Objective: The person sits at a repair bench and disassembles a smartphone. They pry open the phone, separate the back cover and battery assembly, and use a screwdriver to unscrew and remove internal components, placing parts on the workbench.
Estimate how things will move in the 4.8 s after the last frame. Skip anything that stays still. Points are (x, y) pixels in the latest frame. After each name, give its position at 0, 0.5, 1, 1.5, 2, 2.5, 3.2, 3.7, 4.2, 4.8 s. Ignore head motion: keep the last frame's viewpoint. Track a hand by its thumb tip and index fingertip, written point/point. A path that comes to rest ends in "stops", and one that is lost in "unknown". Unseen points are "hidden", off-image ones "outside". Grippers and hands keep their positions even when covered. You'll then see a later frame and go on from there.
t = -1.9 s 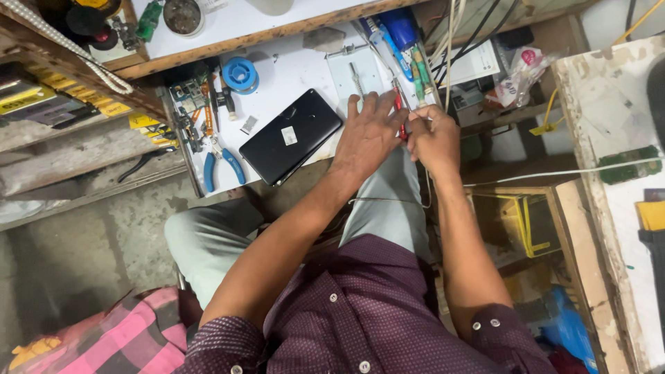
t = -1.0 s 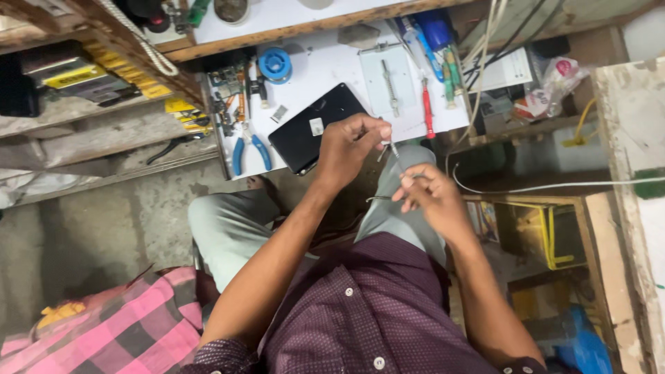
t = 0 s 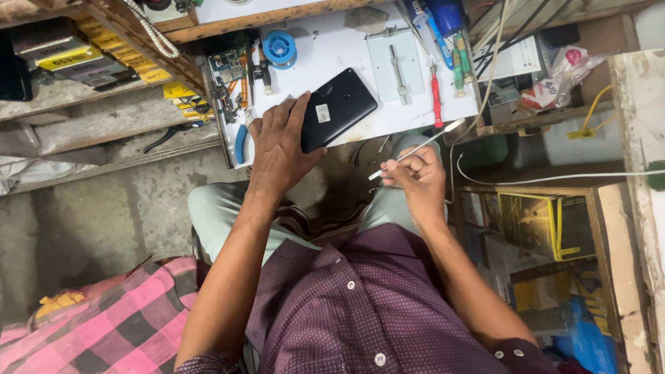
thin metal pry tool: (417, 150) (415, 157) (401, 156) (395, 149) (394, 156) (394, 155) (423, 79) (414, 82) stops
left hand: (322, 155)/(305, 93) (328, 160)/(315, 106) (324, 151)/(314, 105) (323, 144)/(311, 106) (323, 145)/(310, 107) (324, 145)/(312, 108) (326, 146)/(312, 110) (329, 144)/(315, 108) stops
right hand: (391, 163)/(403, 155) (394, 155)/(398, 154) (383, 152)/(388, 151) (384, 145)/(389, 139) (377, 146)/(382, 139) (377, 144)/(382, 138) (423, 95)/(433, 80) (384, 103)/(386, 94) (370, 117)/(366, 111) (372, 119)/(361, 107)

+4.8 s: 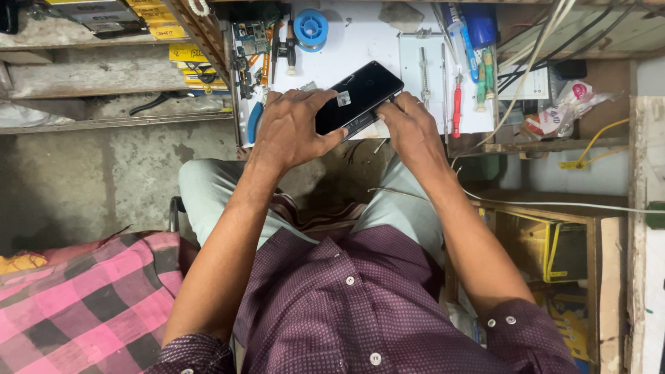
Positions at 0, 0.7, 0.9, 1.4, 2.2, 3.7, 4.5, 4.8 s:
black phone back cover: (351, 99) (352, 98) (352, 98) (350, 97) (355, 97) (356, 97) (345, 93) (334, 71)
smartphone body with battery: (361, 123) (360, 123) (360, 122) (359, 120) (363, 121) (367, 118) (355, 114) (358, 105)
left hand: (343, 134)/(331, 95) (342, 136)/(329, 98) (341, 136)/(327, 98) (339, 136)/(326, 95) (344, 136)/(331, 95) (348, 135)/(333, 95) (333, 126)/(323, 89) (313, 96)/(312, 77)
right hand: (385, 117)/(376, 103) (387, 115)/(376, 107) (383, 115)/(375, 104) (382, 114)/(383, 104) (384, 110)/(389, 111) (400, 106)/(403, 104) (325, 140)/(322, 145) (354, 137)/(355, 146)

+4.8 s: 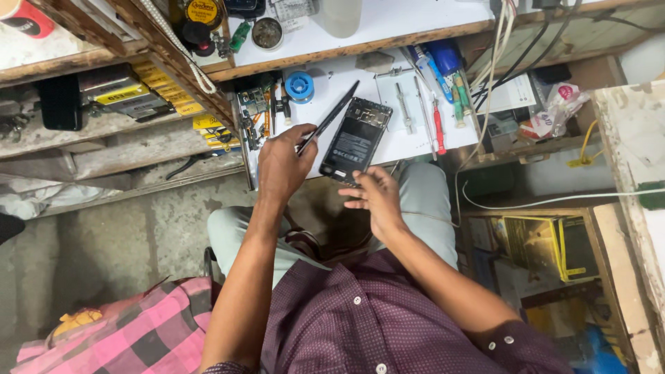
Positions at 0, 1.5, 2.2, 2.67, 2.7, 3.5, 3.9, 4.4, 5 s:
black phone back cover: (329, 116) (318, 131) stops
smartphone body with battery: (355, 141) (368, 132) (367, 135) (369, 139) (369, 140) (368, 173) (370, 182) (375, 193) (379, 191)
left hand: (314, 140)/(311, 125) (311, 163)/(295, 147) (310, 168)/(299, 155) (348, 162)/(339, 144) (349, 161)/(339, 142) (359, 168)/(358, 150) (353, 167)/(360, 165) (361, 176)/(368, 173) (369, 191)/(371, 175)
right hand: (357, 169)/(359, 177) (389, 152)/(389, 142) (393, 158)/(396, 141) (394, 166)/(399, 143) (395, 167)/(399, 145) (396, 206)/(394, 184) (400, 206)/(395, 190) (401, 172)/(393, 165) (394, 163)/(393, 161)

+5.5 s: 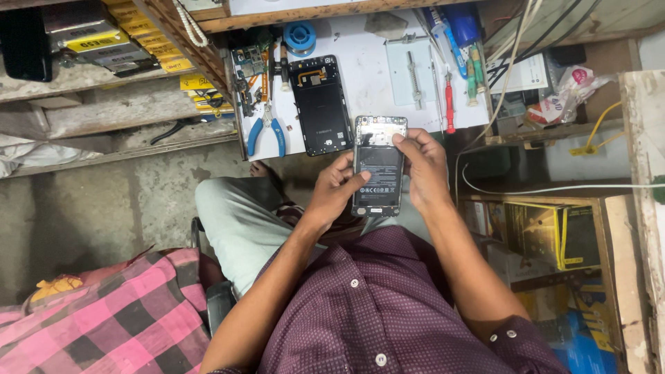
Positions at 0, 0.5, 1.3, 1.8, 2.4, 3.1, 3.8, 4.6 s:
smartphone body with battery: (378, 166) (364, 167) (350, 168) (351, 167) (350, 168) (350, 166) stops
red screwdriver: (449, 101) (449, 101) (448, 96) (467, 94) (455, 97) (464, 95) (408, 151) (400, 152)
left hand: (368, 173)/(371, 154) (364, 179)/(371, 165) (353, 177)/(359, 166) (353, 175)/(360, 163) (352, 177)/(359, 163) (353, 173)/(356, 161) stops
right hand: (397, 138)/(396, 136) (384, 139)/(381, 139) (443, 97)/(452, 95) (466, 93)/(470, 84) (454, 96)/(452, 88) (460, 102)/(464, 90) (410, 154)/(412, 144) (403, 154)/(404, 148)

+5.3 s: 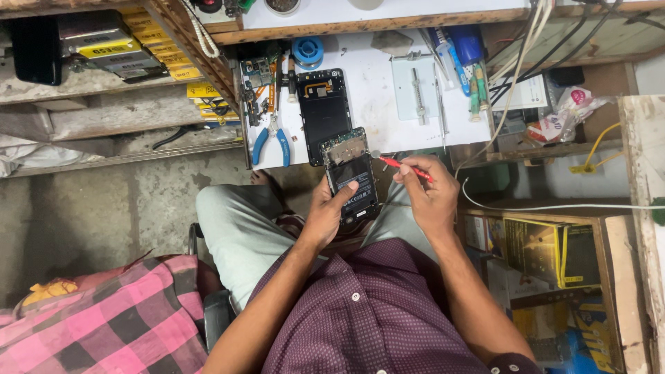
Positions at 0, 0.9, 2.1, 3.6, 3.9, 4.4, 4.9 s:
smartphone body with battery: (350, 175) (346, 176) (322, 193) (338, 140) (337, 135) stops
red screwdriver: (401, 166) (384, 164) (360, 169) (381, 123) (381, 117) stops
left hand: (354, 184)/(355, 170) (351, 187)/(353, 173) (328, 203)/(330, 178) (340, 146)/(350, 130) (340, 138)/(348, 124) stops
right hand: (405, 167)/(406, 161) (391, 165)/(394, 160) (364, 172)/(369, 164) (387, 130)/(392, 125) (386, 123)/(389, 116) (383, 125)/(385, 115) (380, 125)/(384, 112)

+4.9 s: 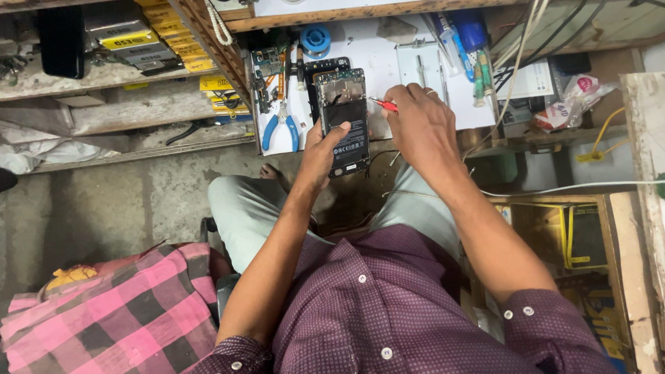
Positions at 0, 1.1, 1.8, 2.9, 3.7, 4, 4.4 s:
black phone back cover: (324, 68) (340, 100) (340, 97) (341, 102) (368, 90) (375, 81) (377, 81)
smartphone body with battery: (344, 123) (307, 116) (308, 117) (305, 113) (327, 99) (327, 103) (328, 104)
red screwdriver: (389, 106) hidden hidden (367, 121) (391, 113) (400, 102) (404, 99)
left hand: (346, 125)/(353, 113) (309, 116)/(314, 97) (312, 117)/(318, 102) (306, 115)/(313, 97) (329, 98)/(335, 83) (328, 103)/(334, 88) (329, 105)/(334, 90)
right hand: (386, 114)/(390, 101) (377, 122)/(351, 102) (381, 125)/(345, 101) (362, 127)/(362, 111) (388, 115)/(389, 98) (397, 103)/(397, 85) (400, 101)/(403, 83)

